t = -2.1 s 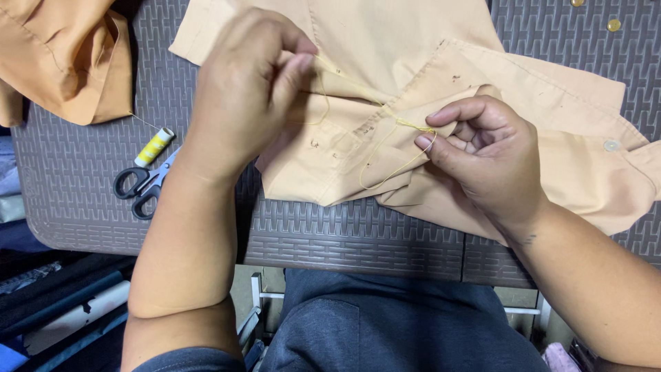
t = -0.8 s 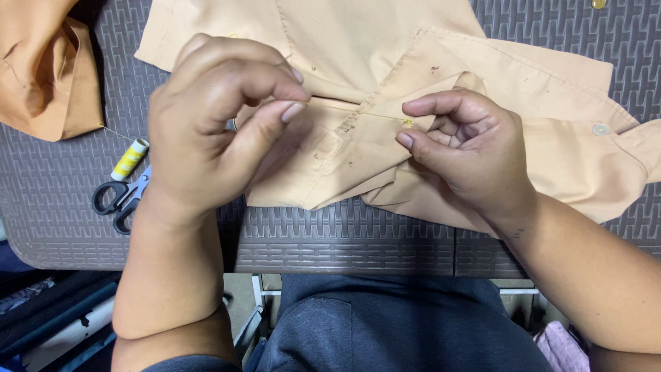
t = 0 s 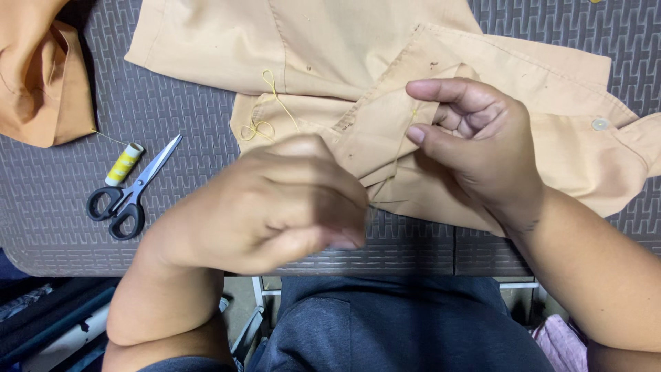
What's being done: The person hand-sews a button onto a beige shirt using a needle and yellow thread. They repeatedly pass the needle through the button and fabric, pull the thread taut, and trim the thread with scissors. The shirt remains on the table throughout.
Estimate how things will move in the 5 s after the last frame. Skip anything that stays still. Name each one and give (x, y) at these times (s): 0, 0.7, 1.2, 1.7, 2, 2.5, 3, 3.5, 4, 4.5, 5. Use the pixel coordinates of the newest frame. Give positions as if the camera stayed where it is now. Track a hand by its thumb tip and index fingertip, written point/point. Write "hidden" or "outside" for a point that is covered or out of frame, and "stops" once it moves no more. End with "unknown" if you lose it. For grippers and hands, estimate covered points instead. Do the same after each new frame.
beige shirt: (384, 103) (386, 99) (393, 92) (393, 91) (392, 91) (390, 89) (389, 89) (391, 85) (392, 83) (386, 82) (405, 56)
needle with yellow thread: (377, 196) (267, 94) (323, 85) (352, 109) (353, 113) (394, 128) (393, 132) (398, 136) (390, 130) (402, 138) (404, 135)
left hand: (344, 239)/(350, 241) (251, 88)/(257, 79) (382, 145)/(385, 131) (384, 146)/(384, 132) (382, 149)/(383, 133) (378, 142)/(384, 128) (379, 140)/(379, 127) (385, 142)/(387, 131) (370, 137)/(367, 127) (381, 149)/(385, 136) (384, 146)/(384, 133)
right hand: (420, 132)/(413, 95) (418, 126)/(411, 95) (407, 147)/(402, 101) (405, 145)/(408, 97) (404, 147)/(405, 99) (404, 148)/(405, 99) (403, 151)/(402, 103) (406, 152)/(403, 102) (411, 147)/(403, 101) (410, 155)/(404, 106) (414, 152)/(426, 113)

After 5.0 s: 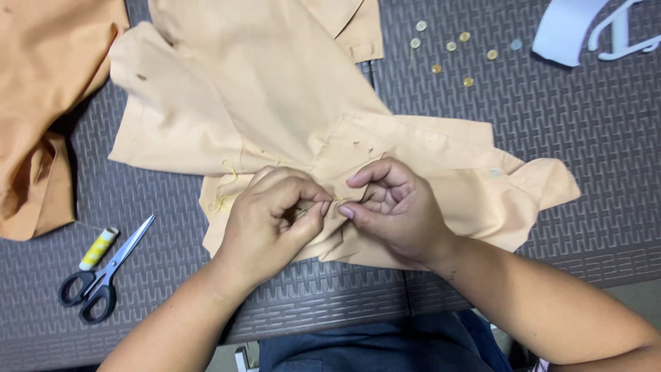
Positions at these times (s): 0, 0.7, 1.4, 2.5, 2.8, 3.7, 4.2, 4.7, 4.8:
beige shirt: (330, 145) (327, 134) (324, 144) (334, 153) (321, 159) stops
needle with yellow thread: (337, 200) (334, 200) (327, 196) (259, 208) (221, 203) (314, 195) (314, 187) (153, 197) (150, 199)
left hand: (323, 211)/(321, 201) (324, 214)/(319, 201) (324, 210)/(316, 192) (214, 190)/(226, 180) (17, 171)/(39, 175) (315, 213)/(304, 198) (307, 193)/(297, 189) (106, 193)/(91, 187) (91, 198)/(79, 193)
right hand: (350, 212)/(353, 182) (352, 213)/(347, 189) (352, 205)/(345, 187) (347, 204)/(339, 189) (347, 204)/(342, 182) stops

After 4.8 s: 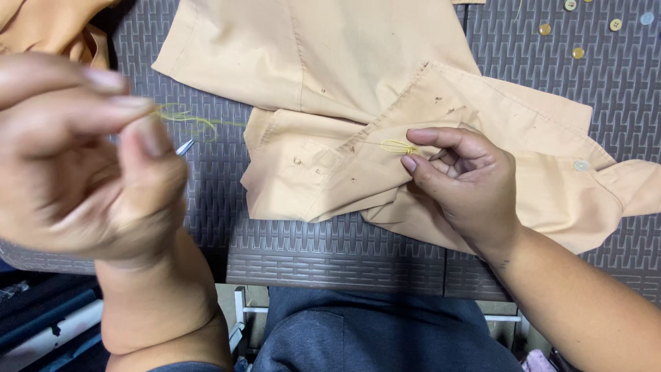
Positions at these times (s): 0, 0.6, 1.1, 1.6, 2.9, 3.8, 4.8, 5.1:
beige shirt: (398, 112) (397, 112) (400, 108) (409, 100) (408, 99) (408, 104) (390, 115) (390, 121)
needle with yellow thread: (207, 121) (289, 201) (365, 273) (366, 224) (374, 211) (372, 210) (342, 199) (265, 97)
right hand: (409, 164)/(411, 138) (411, 165)/(411, 138) (413, 162)/(414, 133) (405, 159)/(403, 132) (413, 156)/(410, 129) (412, 157)/(410, 130) (401, 157)/(400, 127) (404, 157)/(403, 128)

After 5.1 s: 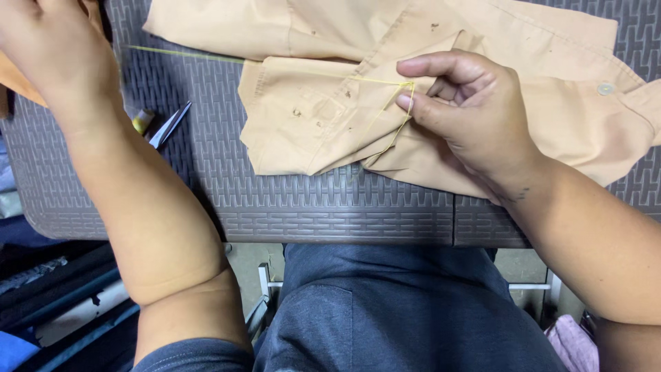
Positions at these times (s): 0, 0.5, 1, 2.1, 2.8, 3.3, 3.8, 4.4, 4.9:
beige shirt: (387, 62) (396, 64) (391, 62) (397, 47) (390, 105) (390, 68) (388, 73) (389, 81) (393, 75)
needle with yellow thread: (268, 64) (388, 76) (311, 40) (359, 38) (403, 60) hidden hidden (295, 34) (295, 34)
left hand: outside (372, 65)/(364, 61) outside (325, 32)/(335, 43) (305, 73)/(338, 96) unknown
right hand: (404, 100)/(401, 69) (401, 91)/(398, 60) (404, 98)/(403, 63) (404, 103)/(403, 70) (420, 82)/(424, 69) (409, 92)/(411, 82) (417, 104)/(417, 79) (403, 83)/(407, 75) (405, 82)/(407, 62)

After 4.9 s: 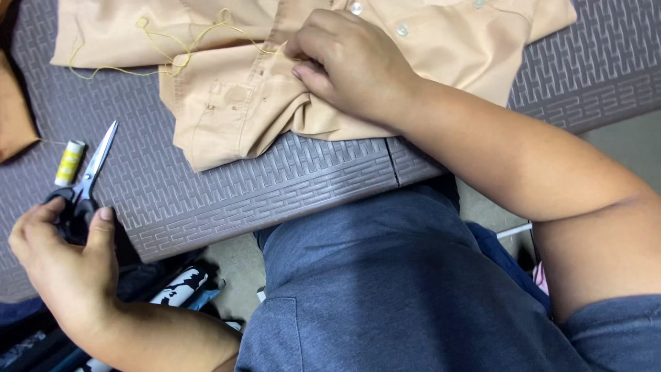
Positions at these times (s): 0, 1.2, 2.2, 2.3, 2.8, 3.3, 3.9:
beige shirt: (284, 67) (293, 32) (287, 23) (291, 22) (281, 25) (275, 32) (259, 27)
needle with yellow thread: (188, 52) (186, 41) (210, 40) (216, 40) (246, 47) (262, 57) (188, 83)
black-handled scissors: (85, 186) (243, 104) (254, 88) (255, 87) (269, 87) (266, 103) (83, 124)
left hand: (101, 223)/(62, 223) (221, 146)/(189, 125) (226, 123)/(200, 93) (225, 121)/(204, 89) (234, 117)/(217, 95) (227, 123)/(212, 99) (76, 174)/(32, 152)
right hand: (298, 71)/(293, 53) (313, 30)/(313, 25) (321, 44)/(318, 48) (321, 47)/(318, 52) (322, 60)/(318, 64) (325, 70)/(322, 80) (320, 56)/(315, 65)

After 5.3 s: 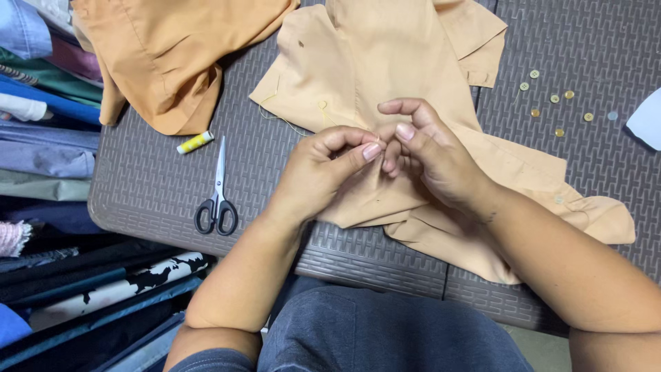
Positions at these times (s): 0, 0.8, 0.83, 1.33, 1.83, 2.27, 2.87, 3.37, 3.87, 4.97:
beige shirt: (387, 129) (408, 114) (408, 114) (409, 116) (411, 121) (415, 119) (416, 131) (416, 131) (416, 131) (412, 155)
needle with yellow thread: (325, 114) (340, 111) (339, 112) (339, 112) (344, 113) (342, 114) (299, 121) (347, 68) (368, 68) (401, 79)
left hand: (370, 148)/(379, 145) (363, 157)/(372, 141) (364, 157)/(372, 141) (371, 158)/(361, 157) (375, 173)/(362, 169) (353, 168)/(347, 165) (220, 111)/(228, 105) (66, 67)/(72, 59) (113, 42)/(110, 20) (352, 160)/(344, 153)
right hand: (399, 135)/(384, 121) (392, 156)/(383, 153) (392, 156)/(383, 152) (390, 162)/(385, 161) (390, 162)/(386, 161) (395, 166)/(388, 162) (410, 176)/(401, 171) (637, 100)/(629, 104) (584, 95)/(587, 82) (501, 208)/(498, 203)

